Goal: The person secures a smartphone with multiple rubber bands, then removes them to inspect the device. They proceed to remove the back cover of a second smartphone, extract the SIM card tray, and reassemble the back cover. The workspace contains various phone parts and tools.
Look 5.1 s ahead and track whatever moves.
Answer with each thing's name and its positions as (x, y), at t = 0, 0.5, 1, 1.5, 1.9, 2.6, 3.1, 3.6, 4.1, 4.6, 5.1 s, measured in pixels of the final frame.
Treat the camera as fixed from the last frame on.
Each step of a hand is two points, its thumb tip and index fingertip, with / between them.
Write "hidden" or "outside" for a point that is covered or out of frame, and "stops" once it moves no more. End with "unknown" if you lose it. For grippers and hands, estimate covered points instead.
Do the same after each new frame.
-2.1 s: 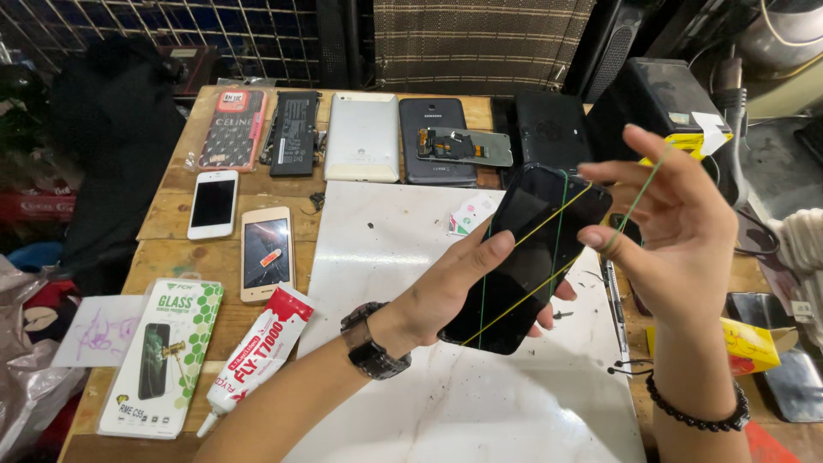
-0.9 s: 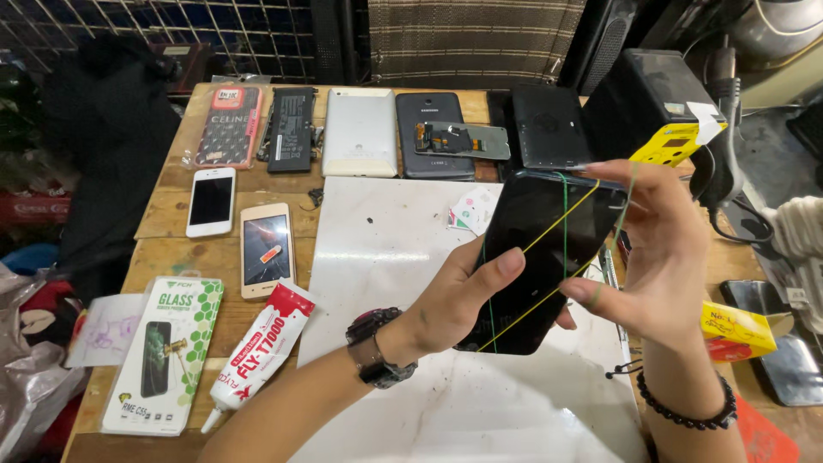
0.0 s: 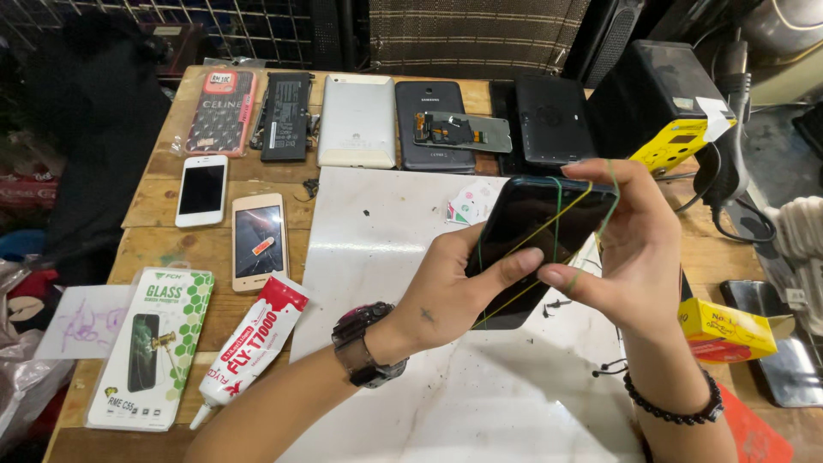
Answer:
black smartphone wrapped in rubber bands: (535, 247) (492, 264) (471, 229) (470, 231) (464, 255) (466, 267) (459, 259) (451, 257) (457, 257) (443, 230) (415, 205)
green rubber band: (597, 225) (520, 251) (492, 236) (520, 214) (516, 212) (482, 234) (478, 244) (462, 231) (450, 210) (460, 222) (444, 222)
left hand: (532, 253)/(545, 249) (525, 261)/(522, 234) (491, 216)/(494, 201) (480, 204)/(490, 198) (448, 197)/(495, 197) (465, 265)/(526, 232) (450, 188)/(515, 197) (492, 251)/(517, 217) (507, 237)/(510, 230) (413, 158)/(483, 165) (326, 122)/(421, 116)
right hand: (546, 270)/(576, 178) (483, 283)/(508, 191) (451, 280)/(479, 199) (467, 250)/(534, 136) (472, 256)/(525, 154) (465, 302)/(479, 165) (460, 286)/(500, 208) (451, 289)/(456, 160) (464, 283)/(456, 177) (440, 295)/(488, 264) (586, 331)/(596, 350)

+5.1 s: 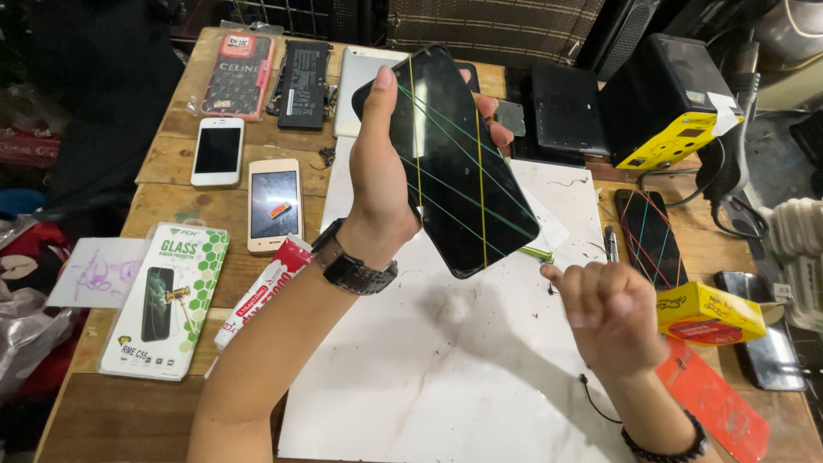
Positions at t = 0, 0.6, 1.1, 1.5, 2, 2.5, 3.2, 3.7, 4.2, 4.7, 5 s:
black smartphone wrapped in rubber bands: (453, 161) (439, 161) (431, 156) (395, 139) (437, 169) (512, 293) (514, 244) (492, 218) (404, 124) (414, 124) (385, 124)
green rubber band: (471, 186) (477, 201) (441, 205) (401, 217) (462, 184) (544, 261) (574, 210) (502, 213) (426, 150) (469, 147) (427, 161)
left hand: (377, 69)/(466, 74) (368, 72)/(454, 82) (335, 80)/(434, 82) (294, 79)/(380, 69) (354, 68)/(450, 88) (538, 186)/(571, 243) (540, 221)/(539, 221) (526, 190)/(518, 176) (369, 69)/(357, 65) (378, 81)/(367, 85) (321, 61)/(318, 60)
right hand: (604, 292)/(609, 313) (540, 336)/(566, 318) (425, 320)/(429, 279) (418, 345)/(428, 335) (579, 316)/(589, 335) (636, 206)/(631, 171) (554, 246)/(567, 165) (480, 275)/(485, 230) (533, 260)/(539, 288) (606, 224)/(593, 170) (576, 271)/(558, 286)

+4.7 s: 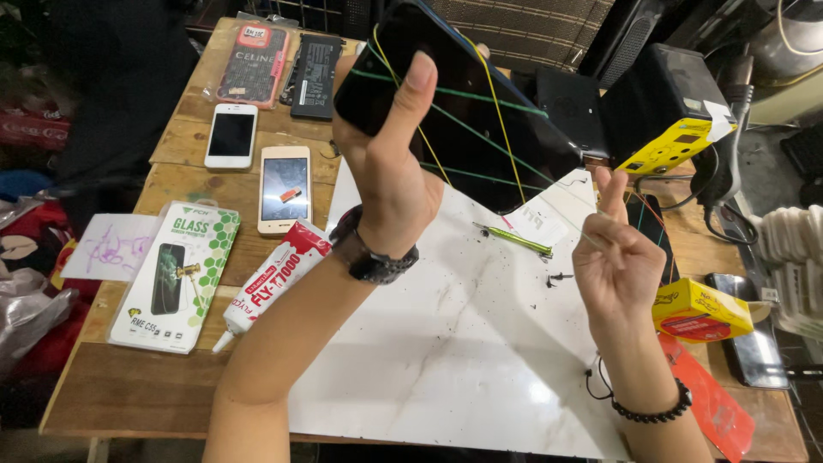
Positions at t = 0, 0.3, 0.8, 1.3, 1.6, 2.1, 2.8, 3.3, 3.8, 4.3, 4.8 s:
black smartphone wrapped in rubber bands: (453, 111) (426, 109) (473, 114) (495, 119) (525, 173) (534, 197) (548, 206) (520, 247) (526, 270) (542, 290) (541, 272)
green rubber band: (489, 144) (446, 155) (599, 143) (528, 180) (523, 199) (543, 177) (573, 203) (525, 247) (540, 267) (555, 282) (547, 262)
left hand: (422, 67)/(411, 70) (373, 44)/(369, 43) (408, 49)/(429, 38) (468, 79)/(449, 91) (548, 146)/(528, 140) (569, 202)/(549, 183) (549, 233)/(558, 196) (553, 215)/(556, 189) (569, 250)/(572, 236) (581, 245)/(610, 206) (567, 213)/(580, 208)
right hand: (619, 225)/(608, 173) (587, 270)/(568, 283) (817, 344)/(808, 199) (681, 292)/(565, 162) (592, 316)/(516, 185) (545, 291)/(528, 181) (537, 238)/(542, 174) (570, 223)/(582, 177) (606, 210)/(589, 192) (602, 218)/(575, 201) (579, 170)/(565, 171)

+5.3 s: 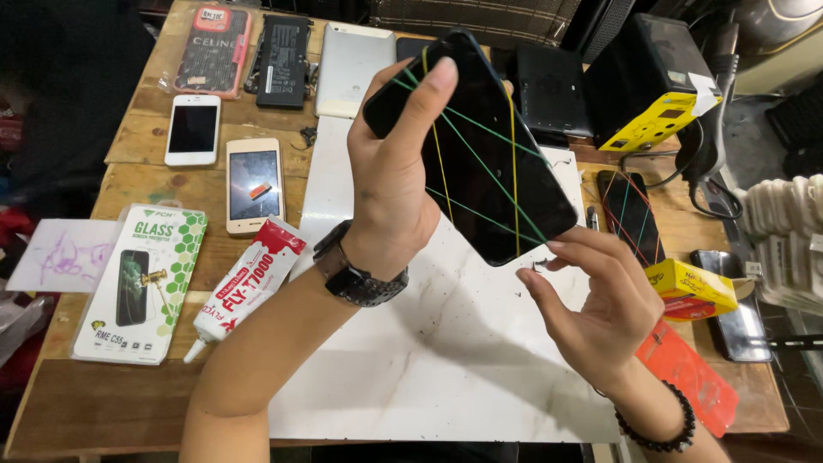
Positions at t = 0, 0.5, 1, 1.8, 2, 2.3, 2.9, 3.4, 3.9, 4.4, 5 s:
black smartphone wrapped in rubber bands: (476, 149) (502, 165) (504, 166) (484, 174) (479, 171) (472, 165) (501, 200) (486, 173) (442, 145) (443, 138) (511, 141)
green rubber band: (486, 170) (506, 187) (507, 193) (494, 196) (490, 194) (479, 190) (500, 219) (488, 189) (445, 154) (444, 143) (516, 134)
left hand: (439, 80)/(446, 62) (427, 84)/(480, 77) (457, 131)/(469, 80) (426, 89)/(445, 62) (418, 89)/(437, 59) (416, 85)/(436, 56) (454, 100)/(484, 78) (465, 85)/(485, 71) (445, 60)/(465, 30) (439, 59)/(461, 32) (530, 143)/(537, 109)
right hand: (524, 268)/(554, 240) (585, 247)/(617, 243) (580, 227)/(585, 219) (572, 271)/(612, 297) (563, 278)/(599, 323) (568, 291)/(603, 327) (565, 308)/(595, 295) (547, 285)/(592, 234) (495, 249)/(533, 176) (491, 243)/(523, 182) (525, 201)/(546, 152)

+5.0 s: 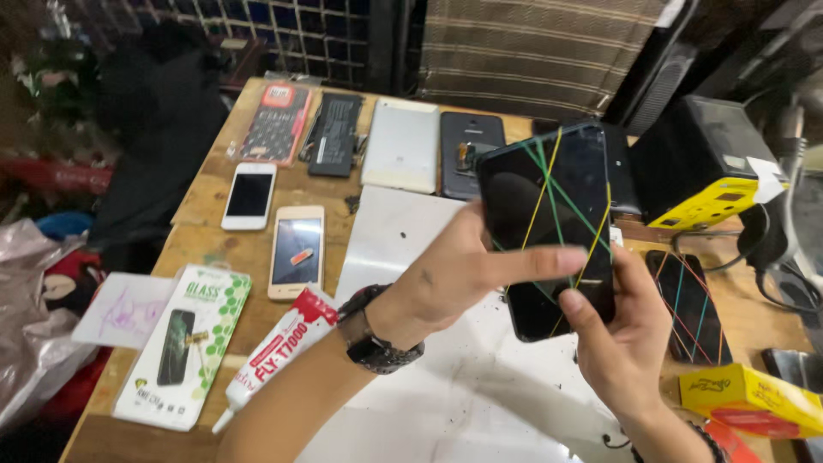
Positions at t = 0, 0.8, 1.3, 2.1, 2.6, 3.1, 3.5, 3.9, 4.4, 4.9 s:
black smartphone wrapped in rubber bands: (550, 231) (347, 144) (274, 268) (327, 233) (574, 393) (440, 380) (472, 334) (543, 324) (488, 297) (497, 299)
green rubber band: (556, 225) (349, 156) (255, 288) (330, 224) (583, 397) (440, 378) (474, 331) (542, 318) (493, 293) (501, 295)
left hand: (567, 246)/(577, 207) (332, 125)/(368, 75) (231, 138)/(272, 103) (347, 183)/(469, 214) (536, 315)/(571, 327) (417, 309)/(423, 365) (426, 262)/(482, 285) (480, 230)/(528, 288) (478, 267)/(538, 277) (474, 251)/(531, 284)
right hand: (565, 289)/(589, 238) (710, 234)/(721, 217) (711, 233)/(721, 202) outside (660, 383)/(671, 327) (520, 376)/(506, 349) (488, 392)/(479, 353) (546, 350)/(535, 338) (534, 338)/(536, 329) (559, 338)/(555, 342)

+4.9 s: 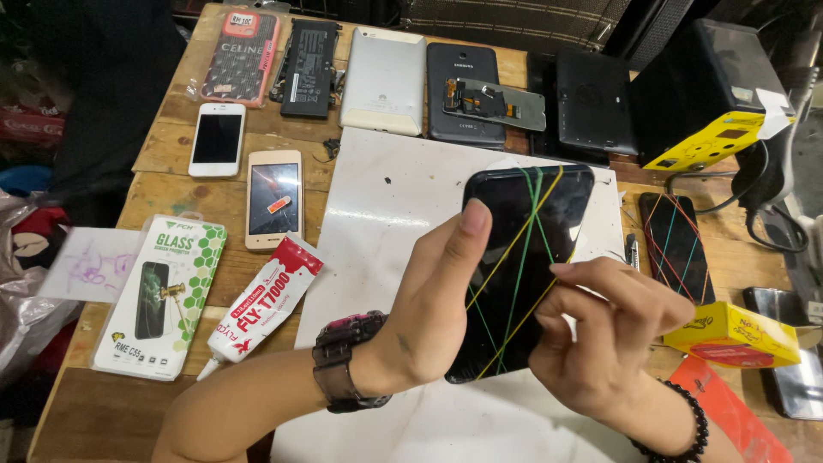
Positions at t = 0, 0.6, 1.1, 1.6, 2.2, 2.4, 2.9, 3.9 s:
black smartphone wrapped in rubber bands: (519, 270) (590, 290) outside (705, 228) (746, 257) stops
green rubber band: (522, 264) (598, 286) outside (706, 224) (755, 252) stops
left hand: (472, 203)/(536, 239) (513, 207)/(534, 269) (524, 264)/(515, 228) (347, 237)/(350, 274) (454, 344)/(432, 346) outside (465, 266)/(501, 250) (430, 191)/(474, 167)
right hand: (562, 296)/(558, 301) (600, 289)/(641, 288) outside (712, 217)/(717, 201) (690, 231)/(689, 231) (563, 412)/(540, 368) (526, 287)/(505, 249) outside

